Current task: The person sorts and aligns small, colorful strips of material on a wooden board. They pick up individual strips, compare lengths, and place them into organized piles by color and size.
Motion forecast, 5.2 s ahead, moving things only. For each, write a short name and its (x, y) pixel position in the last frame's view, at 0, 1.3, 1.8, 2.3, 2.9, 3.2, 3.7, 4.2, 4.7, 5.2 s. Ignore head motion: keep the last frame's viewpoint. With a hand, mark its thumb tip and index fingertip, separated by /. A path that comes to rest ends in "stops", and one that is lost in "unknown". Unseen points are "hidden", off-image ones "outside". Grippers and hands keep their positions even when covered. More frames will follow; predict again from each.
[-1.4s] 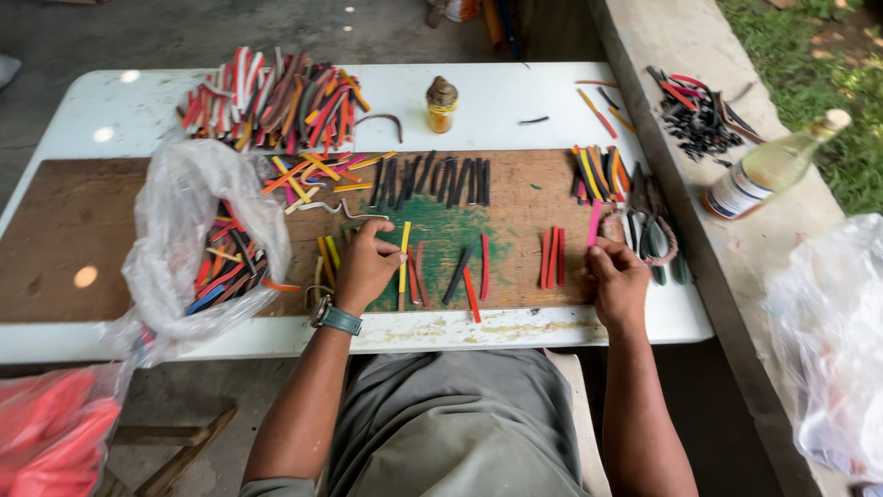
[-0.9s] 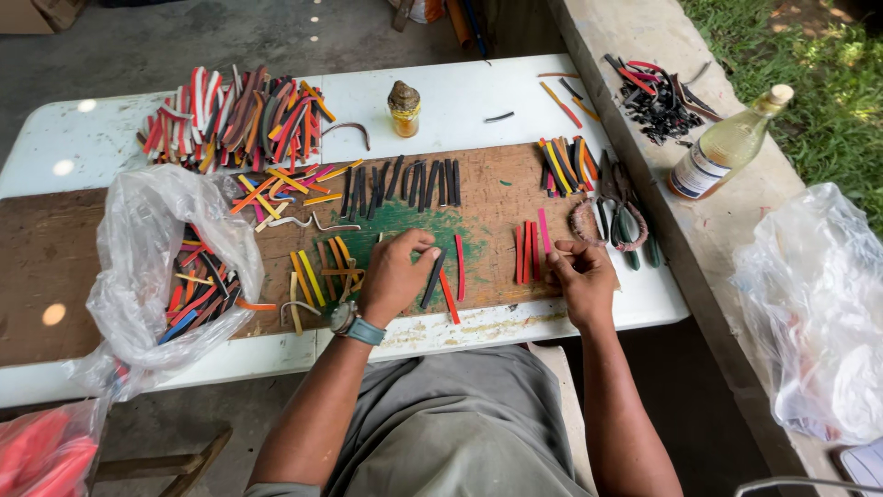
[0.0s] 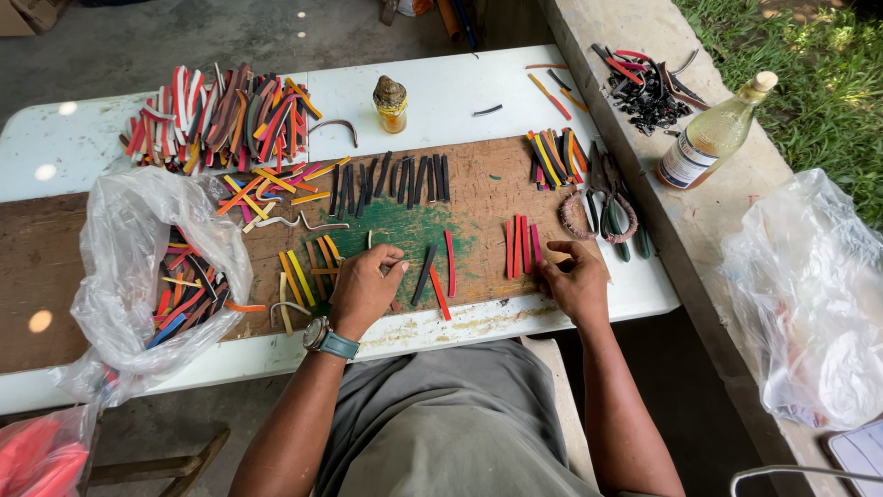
pink strip: (537, 246) (453, 239) (432, 234) (430, 233) (428, 236) (407, 233) (404, 250) (413, 259) (437, 267) (425, 265)
black strip: (424, 275) (412, 263) (426, 242) (422, 239) (423, 240) (403, 234) (402, 249) (411, 259) (410, 260) (414, 266)
left hand: (405, 264)/(399, 254) (413, 259)/(410, 248) (423, 262)/(423, 233) (422, 262)/(421, 228) (422, 263)/(422, 231) (405, 257)/(401, 225) (403, 278)/(396, 243) (406, 290)/(404, 249) (412, 286)/(403, 248) (409, 291)/(410, 255)
right hand: (542, 262)/(549, 246) (464, 263)/(457, 253) (444, 261)/(439, 253) (440, 261)/(436, 254) (436, 263)/(434, 256) (442, 270)/(432, 261) (423, 284)/(424, 269) (431, 287)/(420, 274) (435, 281)/(433, 277) (429, 285)/(429, 279)

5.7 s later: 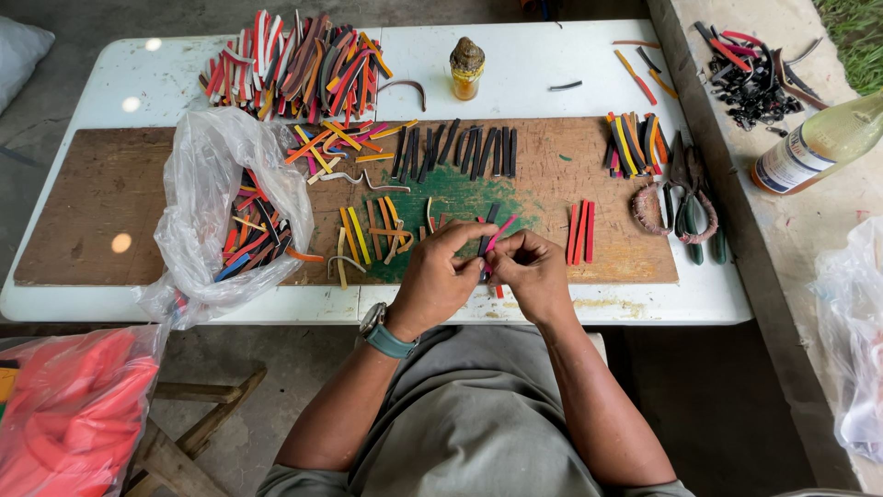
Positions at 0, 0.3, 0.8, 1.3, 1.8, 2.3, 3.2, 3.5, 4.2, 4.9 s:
pink strip: (497, 237) (485, 240) (501, 254) (489, 252) (490, 277) (496, 282) (507, 270) (627, 170) stops
black strip: (486, 239) (477, 243) (480, 255) (480, 256) (482, 279) (489, 287) (505, 273) (624, 170) stops
black strip: (513, 152) (513, 152) (513, 152) (513, 152) (513, 152) (513, 152) (513, 152) (513, 152) (513, 152) (441, 262)
left hand: (480, 259)/(495, 224) (477, 247)/(465, 205) (481, 252)/(465, 223) (478, 256)/(464, 221) (481, 274)/(476, 237) (485, 252)/(473, 233) (500, 238)/(487, 224) (423, 219)/(412, 198) (421, 236)/(413, 226) (451, 262)/(461, 254)
right hand: (491, 256)/(494, 257) (491, 258)/(491, 252) (502, 254)/(502, 251) (494, 261)/(495, 255) (499, 257)/(497, 248) (504, 254)/(502, 253) (507, 248)/(510, 244) (643, 143)/(647, 141) (530, 173)/(531, 172) (471, 296)/(471, 286)

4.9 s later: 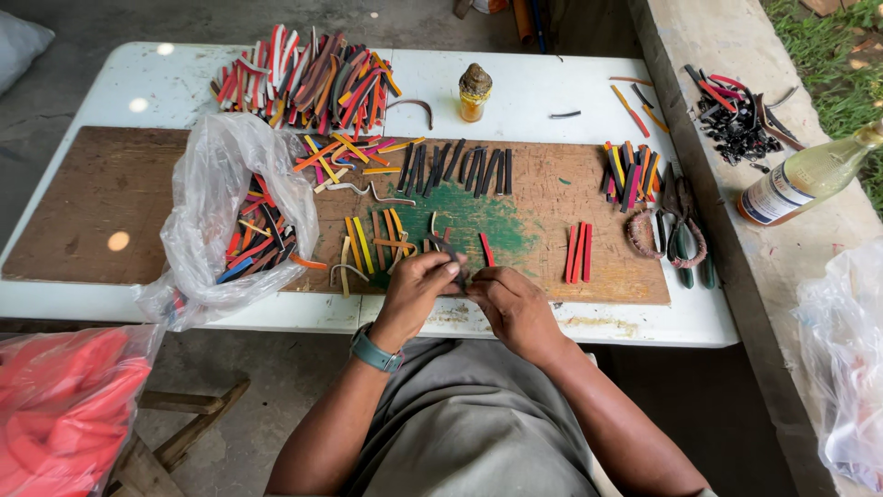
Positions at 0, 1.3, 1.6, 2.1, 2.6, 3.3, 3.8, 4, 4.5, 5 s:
yellow strip: (433, 229) (466, 196) (498, 216) (503, 225) (482, 236) (477, 238) (476, 238) (478, 242) (485, 255) (497, 255)
black strip: (450, 262) (431, 244) (450, 245) (457, 241) (457, 241) (462, 244) (462, 245) (465, 249) (469, 261) (477, 261)
left hand: (454, 265)/(463, 258) (433, 254)/(427, 239) (442, 252)/(440, 225) (452, 262)/(462, 234) (456, 272)/(466, 227) (461, 275)/(469, 227) (462, 274)/(468, 226) (463, 278)/(470, 229) (464, 263)/(449, 221) (471, 260)/(463, 228)
right hand: (474, 299)/(475, 288) (484, 231)/(477, 224) (499, 254)/(487, 243) (502, 261)/(490, 252) (482, 274)/(475, 261) (478, 277)/(474, 263) (477, 277)/(476, 267) (476, 278)/(476, 274) (479, 278)/(477, 272) (485, 272)/(483, 271)

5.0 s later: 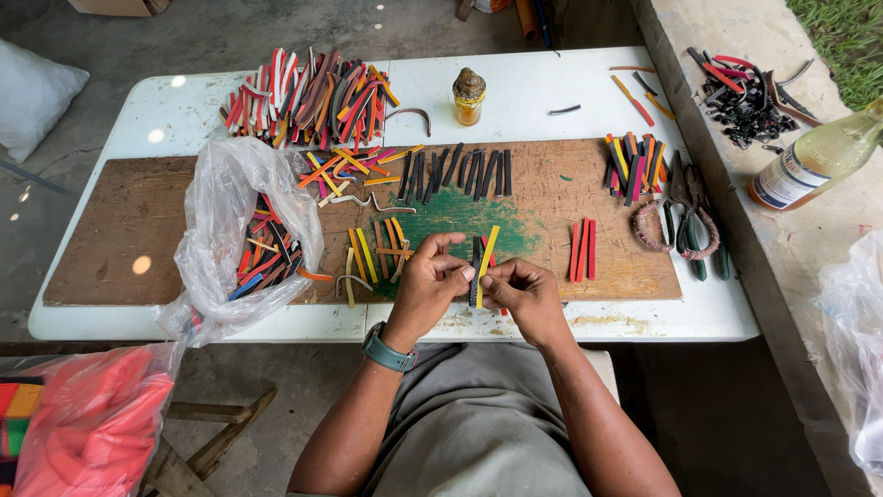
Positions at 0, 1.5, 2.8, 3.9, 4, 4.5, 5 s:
yellow strip: (484, 265) (490, 278) (489, 299) (513, 294) (508, 293) (535, 262) (634, 159)
black strip: (475, 271) (481, 287) (483, 301) (505, 297) (499, 297) (529, 263) (627, 162)
left hand: (471, 269)/(462, 238) (476, 270)/(465, 244) (483, 276)/(477, 250) (501, 271)/(496, 255) (501, 279)/(494, 257) (532, 275)/(523, 258) (529, 270)/(525, 253)
right hand: (488, 280)/(486, 279) (495, 277)/(495, 274) (500, 275)/(499, 270) (512, 266)/(514, 265) (517, 267)/(519, 265) (541, 263)/(540, 261) (642, 153)/(651, 149)

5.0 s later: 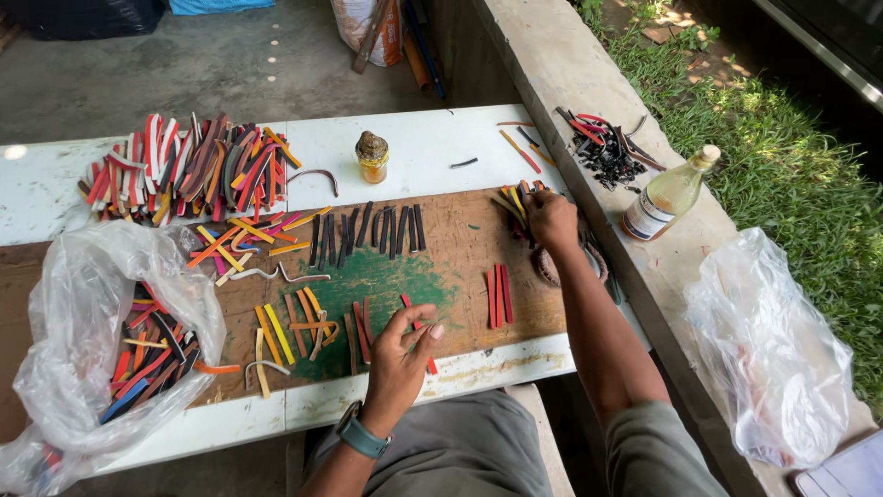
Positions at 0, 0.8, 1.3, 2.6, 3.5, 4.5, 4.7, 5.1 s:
yellow strip: (519, 204) (483, 211) (485, 233) stops
black strip: (513, 207) (481, 215) (482, 236) stops
black strip: (419, 228) (419, 228) (419, 228) (313, 359) (322, 361) (345, 343) (358, 338) (361, 341)
orange-yellow strip: (316, 308) (316, 308) (316, 308) (316, 308) (316, 308) (366, 335) (366, 345) (369, 351)
left hand: (438, 330)/(433, 312) (443, 360)/(441, 355) (399, 375)/(400, 369) (309, 381)/(292, 360) (317, 377)/(295, 355) (342, 370)/(338, 352) (353, 381)/(354, 354) (358, 390)/(356, 345)
right hand: (525, 197)/(531, 193) (488, 221)/(485, 213) (429, 221)/(428, 224) (380, 339)/(375, 330) (324, 312)/(314, 311) (376, 362)/(368, 332) (378, 373)/(370, 341) (380, 380)/(371, 342)

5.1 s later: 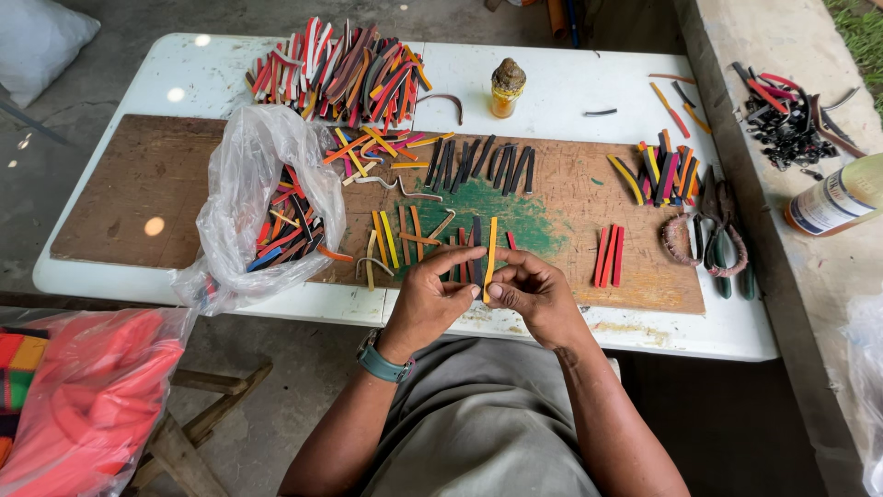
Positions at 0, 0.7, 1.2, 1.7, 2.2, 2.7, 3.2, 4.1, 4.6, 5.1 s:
black strip: (479, 253) (479, 255) (480, 266) (477, 271) (477, 270) (478, 278) (478, 282) (480, 297) (485, 301) (489, 306)
orange-yellow strip: (490, 260) (489, 258) (493, 267) (495, 279) (490, 272) (487, 273) (488, 283) (489, 298) (496, 302) (499, 307)
left hand: (476, 289)/(484, 247) (479, 290)/(488, 248) (481, 285)/(491, 257) (476, 286)/(481, 252) (478, 289)/(485, 253) (478, 279)/(484, 260) (484, 273)/(477, 223) (489, 278)/(489, 247) (492, 271)/(488, 248) (498, 271)/(492, 257)
right hand: (494, 289)/(491, 254) (493, 293)/(493, 256) (496, 283)/(497, 257) (496, 291)/(500, 262) (496, 291)/(500, 256) (493, 288)/(497, 258) (490, 297)/(497, 265) (497, 287)/(503, 273) (510, 277)/(510, 266) (506, 271)/(510, 270)

